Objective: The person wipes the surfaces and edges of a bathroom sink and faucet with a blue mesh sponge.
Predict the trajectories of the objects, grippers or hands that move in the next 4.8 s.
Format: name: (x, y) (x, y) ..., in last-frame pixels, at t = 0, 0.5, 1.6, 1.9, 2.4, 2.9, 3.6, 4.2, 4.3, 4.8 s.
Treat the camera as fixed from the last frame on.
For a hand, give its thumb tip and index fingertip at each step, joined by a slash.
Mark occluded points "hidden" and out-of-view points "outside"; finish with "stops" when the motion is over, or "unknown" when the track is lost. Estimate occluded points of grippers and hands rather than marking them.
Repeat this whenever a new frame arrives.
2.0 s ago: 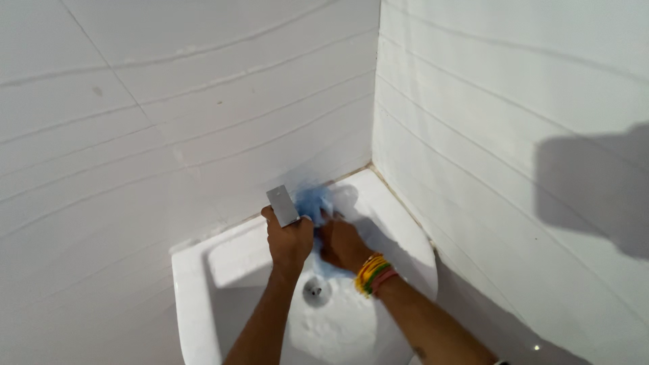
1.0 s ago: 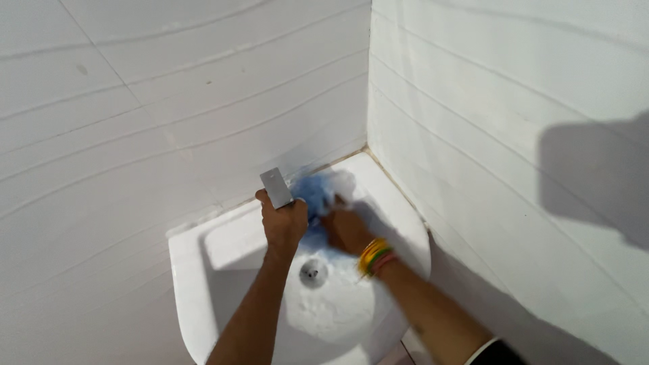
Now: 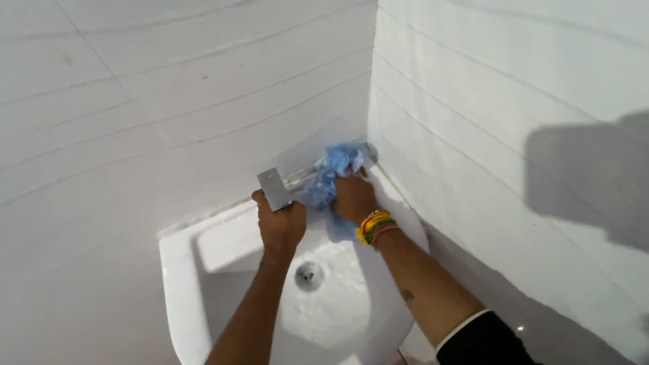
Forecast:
blue mesh sponge: (333, 174) (366, 208) (347, 307) (374, 294) (335, 302) (389, 263) (410, 244) (385, 293) (368, 311) (387, 278)
left hand: (293, 206)/(272, 197) (292, 203)/(265, 192) outside/(320, 338) (323, 342)/(308, 327) (304, 326)/(304, 308) (304, 318)/(298, 320) (307, 313)/(296, 324) (287, 361)/(289, 344) outside/(274, 346) outside/(265, 345)
right hand: (336, 203)/(338, 188) (380, 222)/(383, 212) (352, 343)/(359, 329) (383, 321)/(387, 307) (340, 329)/(343, 312) (394, 285)/(395, 266) (413, 276)/(410, 255) (399, 322)/(389, 292) (377, 334)/(367, 304) (375, 307)/(380, 286)

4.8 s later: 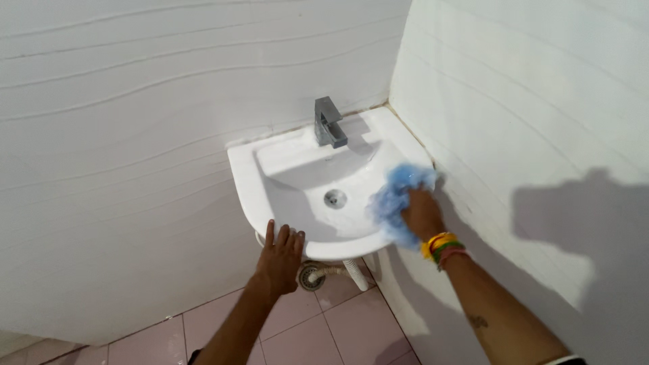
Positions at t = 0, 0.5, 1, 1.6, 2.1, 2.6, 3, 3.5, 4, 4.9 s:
blue mesh sponge: (398, 200) (338, 219) (369, 203) (381, 199) (371, 203) (375, 208) (394, 183) (368, 218) (382, 189) (381, 201)
left hand: (293, 280)/(300, 234) (294, 273)/(298, 236) (296, 268)/(299, 230) (312, 272)/(299, 239) (315, 267)/(305, 238) (321, 268)/(307, 239) (321, 266)/(312, 236) (321, 268)/(319, 235) (333, 264)/(319, 237) (286, 259)/(290, 224)
right hand: (386, 220)/(391, 208) (349, 236)/(355, 218) (363, 222)/(375, 198) (390, 220)/(392, 199) (370, 226)/(380, 205) (366, 233)/(378, 210) (385, 205)/(400, 186) (366, 237)/(378, 212) (394, 207)/(397, 179) (385, 217)/(394, 191)

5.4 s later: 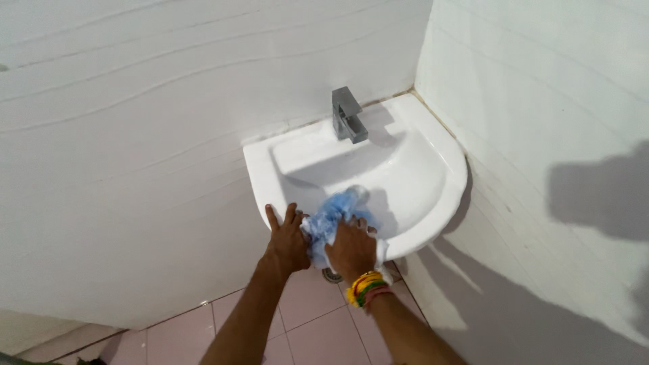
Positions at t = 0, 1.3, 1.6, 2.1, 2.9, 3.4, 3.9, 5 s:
blue mesh sponge: (333, 218) (340, 212) (362, 209) (381, 211) (421, 202) (428, 220) (443, 202) (451, 184)
left hand: (300, 262)/(299, 233) (294, 261)/(303, 218) (291, 255)/(305, 208) (299, 257)/(311, 207) (337, 275)/(328, 233) (389, 272)/(391, 227) (384, 265)/(391, 215) (392, 264)/(390, 213)
right hand: (328, 242)/(342, 214) (340, 240)/(341, 216) (360, 232)/(368, 209) (370, 233)/(388, 206) (405, 233)/(421, 208) (427, 231)/(441, 218) (421, 199)/(429, 194) (459, 175)/(463, 174)

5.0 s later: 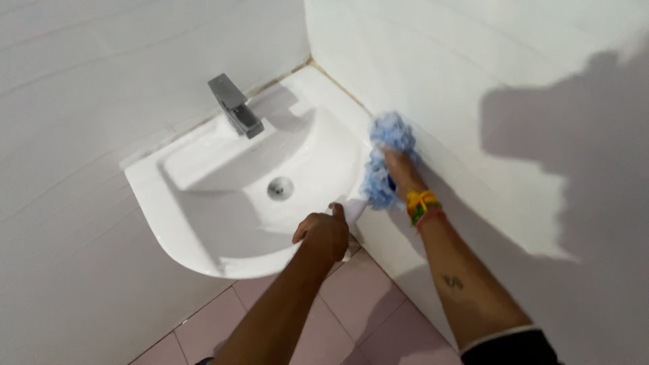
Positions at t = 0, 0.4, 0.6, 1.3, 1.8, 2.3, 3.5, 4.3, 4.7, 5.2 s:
blue mesh sponge: (385, 158) (343, 263) (375, 215) (366, 215) (370, 221) (349, 247) (355, 227) (372, 213) (319, 257) (362, 240)
left hand: (341, 264)/(329, 206) (335, 253)/(333, 204) (338, 257)/(335, 203) (308, 265)/(315, 218) (275, 277)/(276, 238) (277, 270)/(275, 236) (269, 274)/(261, 238) (267, 271)/(261, 239) (273, 277)/(262, 242) (287, 271)/(273, 234)
right hand: (391, 148)/(397, 143) (368, 193)/(372, 187) (381, 175)/(384, 171) (367, 194)/(364, 190) (377, 190)/(368, 190) (367, 207)/(356, 209) (346, 191)/(351, 191) (353, 210)/(349, 189) (321, 231)/(317, 225) (340, 207)/(336, 203)

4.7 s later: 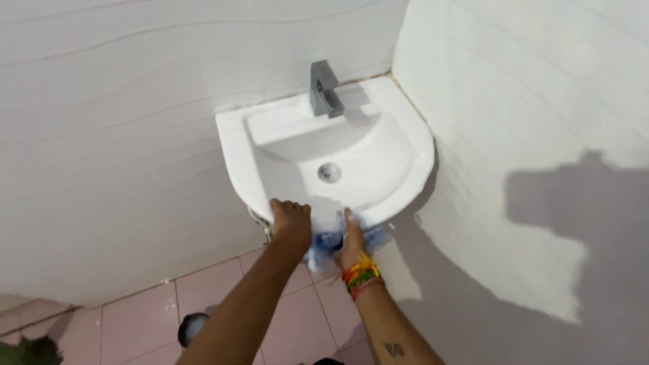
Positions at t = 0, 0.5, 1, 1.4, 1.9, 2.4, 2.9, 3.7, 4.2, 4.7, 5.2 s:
blue mesh sponge: (337, 242) (379, 238) (395, 228) (388, 231) (383, 238) (376, 237) stops
left hand: (302, 239)/(300, 208) (314, 238)/(311, 204) (315, 236)/(309, 205) (303, 232)/(308, 213) (296, 224)/(301, 220) (321, 225)/(310, 212) (323, 223)/(325, 218) (317, 209)/(321, 211) (317, 214)/(320, 212) (317, 218)/(313, 218) (311, 209)/(306, 213)
right hand: (347, 219)/(342, 215) (369, 203)/(365, 201) (393, 206)/(389, 203) (387, 209)/(384, 207) (377, 212)/(383, 219) (373, 207)/(383, 217) (372, 207)/(383, 219) (371, 206)/(381, 220) (371, 206)/(378, 217) stops

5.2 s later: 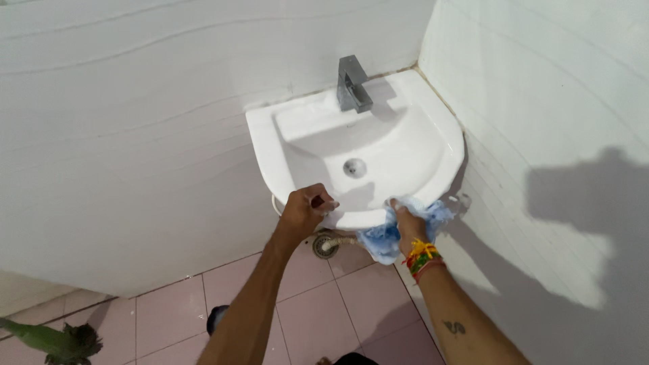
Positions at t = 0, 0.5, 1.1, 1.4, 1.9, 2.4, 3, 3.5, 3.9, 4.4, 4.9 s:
blue mesh sponge: (396, 231) (362, 234) (404, 229) (353, 244) (359, 239) (405, 228) (385, 231) (419, 219) (334, 236) (340, 234) (371, 232)
left hand: (335, 203)/(330, 207) (332, 237)/(339, 213) (332, 234)/(345, 213) (333, 242)/(346, 212) (305, 227)/(326, 202) (303, 223)/(331, 204) (310, 228)/(327, 206) (309, 225)/(328, 208) (313, 225)/(329, 205) (325, 224)/(328, 204) (323, 207)/(328, 207)
right hand: (391, 200)/(397, 208) (370, 204)/(364, 207) (406, 195)/(410, 203) (364, 211)/(362, 217) (359, 208)/(358, 208) (402, 204)/(395, 198) (395, 202)/(392, 203) (404, 194)/(405, 202) (352, 208)/(357, 216) (351, 208)/(355, 214) (377, 207)/(382, 210)

